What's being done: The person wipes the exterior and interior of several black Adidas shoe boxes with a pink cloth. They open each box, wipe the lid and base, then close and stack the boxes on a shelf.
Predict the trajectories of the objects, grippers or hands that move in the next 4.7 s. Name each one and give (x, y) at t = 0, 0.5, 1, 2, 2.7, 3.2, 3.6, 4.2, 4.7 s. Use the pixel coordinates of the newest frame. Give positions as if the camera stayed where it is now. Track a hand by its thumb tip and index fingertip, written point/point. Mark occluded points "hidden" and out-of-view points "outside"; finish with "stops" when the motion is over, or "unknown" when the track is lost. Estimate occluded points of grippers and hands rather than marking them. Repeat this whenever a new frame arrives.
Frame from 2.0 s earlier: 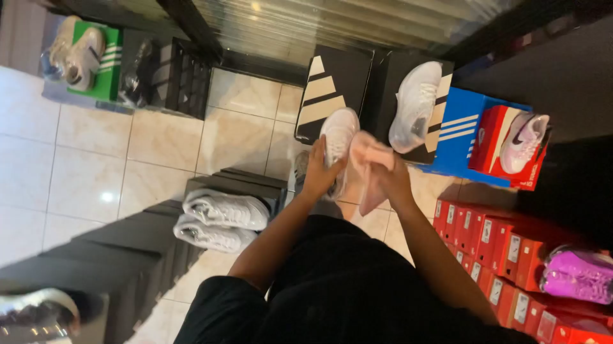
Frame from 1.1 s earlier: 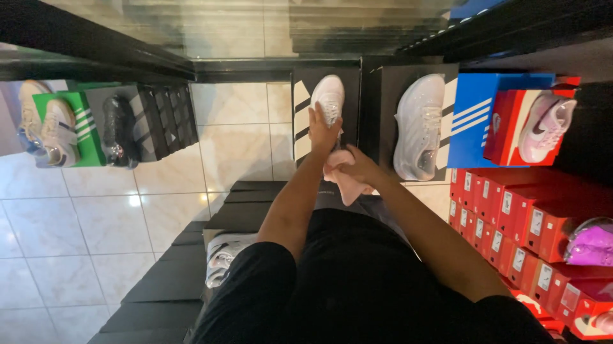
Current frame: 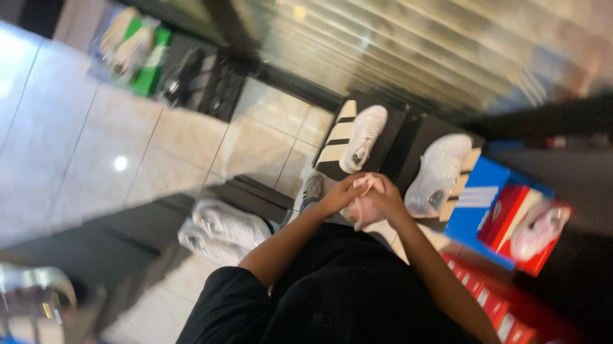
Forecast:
pink cloth: (364, 203) (346, 258) (280, 322) outside outside (51, 299) (26, 294) outside outside
dark plastic-wrapped sneaker: (34, 294) (34, 294) (34, 294) (34, 294) (34, 294) (17, 287) (17, 288) outside outside
left hand: (370, 184)/(370, 173) (332, 246)/(329, 234) (262, 319)/(261, 306) outside outside outside outside outside outside
right hand: (365, 192)/(366, 175) (345, 253)/(340, 233) (274, 322)/(267, 301) outside outside (48, 300)/(58, 279) (33, 296)/(29, 290) outside outside

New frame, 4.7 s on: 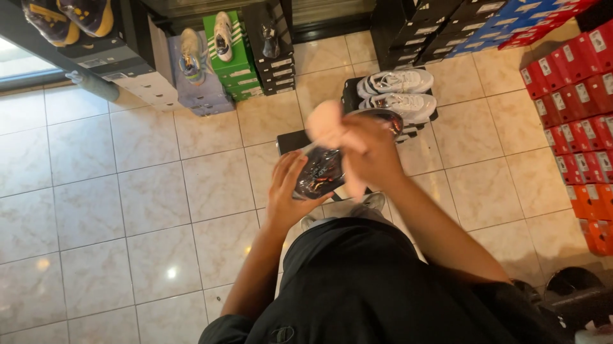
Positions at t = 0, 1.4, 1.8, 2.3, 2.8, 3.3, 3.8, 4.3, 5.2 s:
pink cloth: (335, 134) (376, 115) (313, 181) (288, 171) (444, 114) (459, 159) (443, 129) (485, 149) (475, 119)
dark plastic-wrapped sneaker: (335, 161) (348, 144) (352, 111) (342, 88) (368, 98) (430, 121) (373, 99) (373, 118) (405, 113)
left hand: (333, 191)/(306, 156) (322, 162)/(313, 155) (301, 165)/(330, 168) (309, 162)/(292, 172) (305, 147)/(347, 152) (368, 155)/(337, 120) (400, 141)/(389, 116) (422, 122)/(399, 102) (482, 73)/(449, 52)
right hand: (347, 141)/(339, 130) (376, 163)/(384, 124) (339, 194)/(324, 182) (338, 186)/(331, 177) (403, 138)/(416, 128) (419, 134)/(428, 119) (442, 136)/(444, 117) (497, 167)/(484, 153) (494, 138)/(470, 140)

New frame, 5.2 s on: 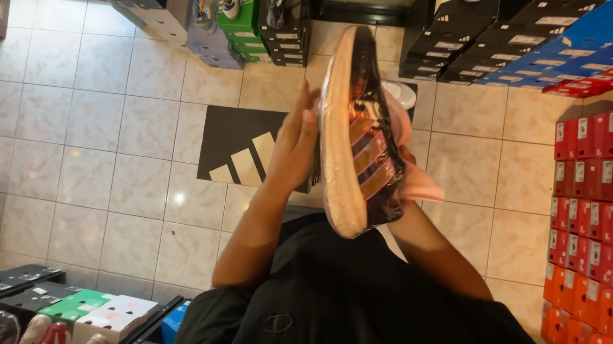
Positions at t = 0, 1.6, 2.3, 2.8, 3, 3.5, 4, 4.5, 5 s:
pink cloth: (410, 162) (405, 194) (451, 96) (427, 99) (417, 111) (419, 116) (435, 128) (414, 67) (378, 40)
dark plastic-wrapped sneaker: (359, 132) (351, 190) (382, 127) (371, 109) (369, 118) (368, 119) (371, 111) (366, 106) (356, 101)
left hand: (307, 115)/(309, 82) (316, 165)/(338, 155) (336, 80)/(340, 84) (348, 66)/(345, 75) (346, 78)/(340, 83) (342, 77)/(333, 81) (351, 74)/(339, 77) (340, 96)/(330, 104) (346, 115)/(336, 124)
right hand: (416, 188)/(400, 181) (413, 167)/(387, 152) (440, 76)/(445, 66) (418, 87)/(416, 93) (408, 105)/(410, 111) (413, 111)/(415, 117) (433, 120)/(438, 124) (404, 74)/(411, 71) (374, 48)/(374, 45)

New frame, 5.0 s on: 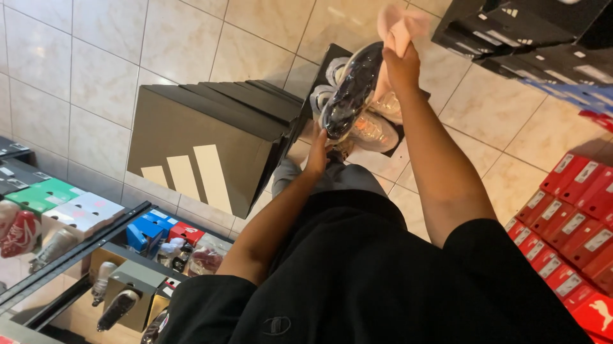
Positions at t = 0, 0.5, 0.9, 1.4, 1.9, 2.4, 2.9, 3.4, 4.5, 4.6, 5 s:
pink cloth: (398, 36) (412, 47) (383, 76) (204, 140) (240, 129) (197, 115) (162, 136) (172, 134) (264, 175) (267, 166) (255, 215)
dark plastic-wrapped sneaker: (352, 91) (359, 91) (342, 98) stops
left hand: (322, 130)/(315, 122) (315, 128)/(310, 119) (282, 166)/(297, 150) (155, 123)/(150, 113) (156, 123)/(152, 108) (151, 130)/(137, 106) (141, 114)/(149, 98) (143, 113)/(151, 95) (147, 114)/(155, 99) (149, 113)/(156, 98) (142, 113)/(151, 97)
right hand: (387, 50)/(391, 39) (404, 54)/(409, 47) (366, 121)/(379, 98) (196, 166)/(189, 143) (232, 143)/(229, 128) (178, 114)/(194, 109) (154, 171)/(147, 151) (150, 158)/(148, 134) (262, 177)/(271, 169) (263, 162)/(272, 157) (258, 211)/(260, 205)

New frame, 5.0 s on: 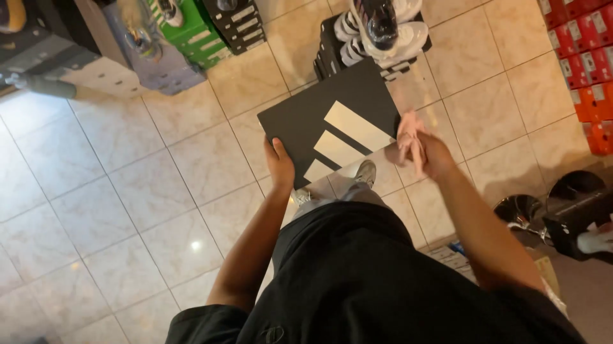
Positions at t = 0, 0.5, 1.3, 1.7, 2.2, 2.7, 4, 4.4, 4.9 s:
pink cloth: (410, 141) (300, 208) (265, 160) (286, 177) (291, 199) (261, 152) (342, 37) (289, 65) (284, 68)
black Adidas shoe box: (332, 124) (334, 126) (336, 129) (337, 133) (338, 124) (342, 120) (326, 97) (320, 92) (320, 84)
left hand: (273, 138)/(267, 130) (277, 138)/(269, 132) (267, 163)/(250, 151) (285, 173)/(279, 162) (296, 197)/(297, 181) (248, 153)/(251, 139) (216, 43)/(231, 33) (213, 48)/(221, 47) (223, 46)/(229, 50)
right hand: (410, 134)/(405, 132) (295, 206)/(291, 207) (371, 126)/(396, 81) (363, 134)/(383, 83) (362, 125)/(389, 80) (441, 48)/(421, 41) (337, 51)/(342, 11) (287, 77)/(283, 53) (273, 71)/(264, 55)

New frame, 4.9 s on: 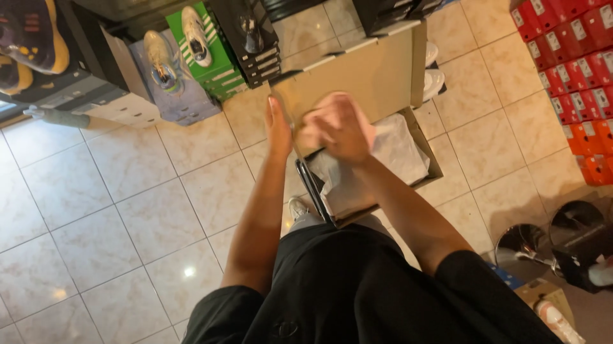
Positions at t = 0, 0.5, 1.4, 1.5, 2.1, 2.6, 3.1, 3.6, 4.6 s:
pink cloth: (335, 119) (331, 105) (367, 61) (332, 96) (459, 237) (418, 206) (386, 190) (303, 157) (321, 27)
black Adidas shoe box: (359, 129) (355, 128) (357, 128) (355, 129) (385, 165) (370, 162) (329, 150) (243, 128) outside
left hand: (273, 97)/(271, 96) (269, 96)/(266, 98) (278, 93)/(276, 91) (278, 96)/(279, 90) (325, 152)/(331, 148) (324, 152)/(304, 145) (251, 154)/(253, 141) (159, 139)/(177, 128) outside
right hand: (325, 122)/(316, 108) (317, 116)/(313, 102) (343, 72)/(355, 49) (311, 107)/(309, 82) (445, 209)/(442, 211) (423, 177)/(430, 171) (397, 157)/(406, 147) (309, 113)/(320, 102) outside/(337, 0)

